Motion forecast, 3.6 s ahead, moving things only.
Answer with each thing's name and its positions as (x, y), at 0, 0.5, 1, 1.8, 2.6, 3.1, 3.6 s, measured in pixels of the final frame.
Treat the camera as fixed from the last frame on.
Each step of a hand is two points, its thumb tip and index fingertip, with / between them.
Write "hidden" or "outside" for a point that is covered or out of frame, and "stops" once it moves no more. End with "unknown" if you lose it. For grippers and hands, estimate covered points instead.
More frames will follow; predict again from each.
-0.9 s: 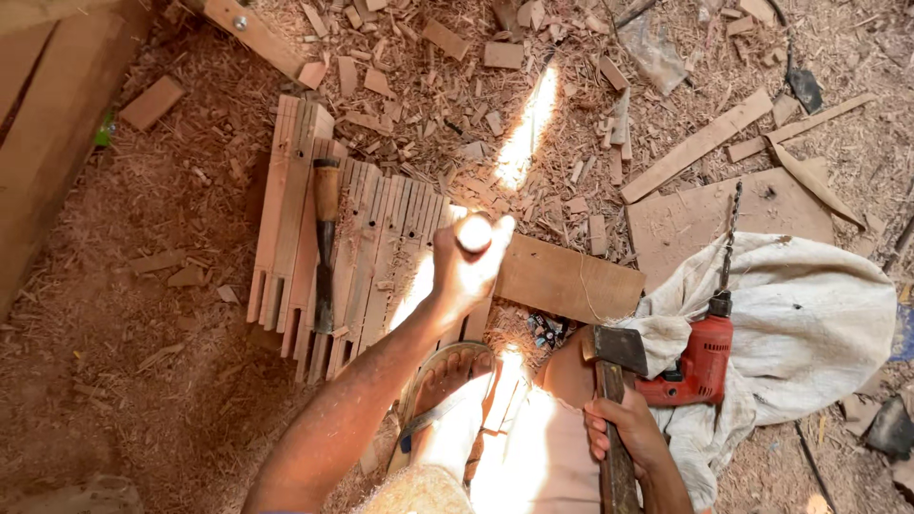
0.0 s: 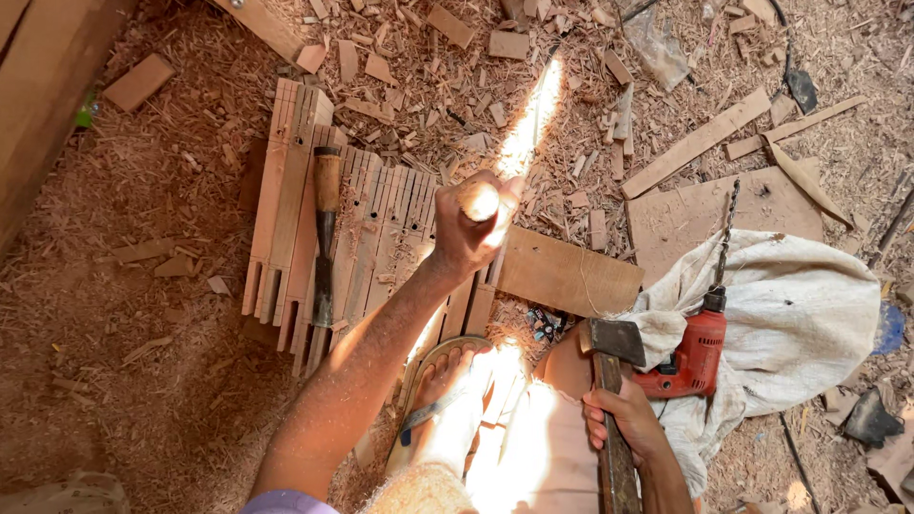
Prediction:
wooden-handled chisel: (480, 204) (513, 179) (511, 163) (506, 166) (513, 181) (507, 131) (489, 113)
hatchet with wooden handle: (610, 385) (875, 188) (892, 198) (568, 188) outside (619, 277) (535, 389)
left hand: (518, 186)/(505, 210) (533, 177)/(530, 177) (536, 170)/(525, 178) (533, 166)/(535, 168) (538, 186)/(532, 188) (531, 142)/(517, 164) (528, 99)/(521, 119)
right hand: (587, 393)/(597, 392) (708, 212)/(705, 234) (707, 171)/(721, 194) (563, 219)/(573, 192) (796, 119)/(785, 188) (595, 313)/(603, 307) (513, 414)/(504, 399)

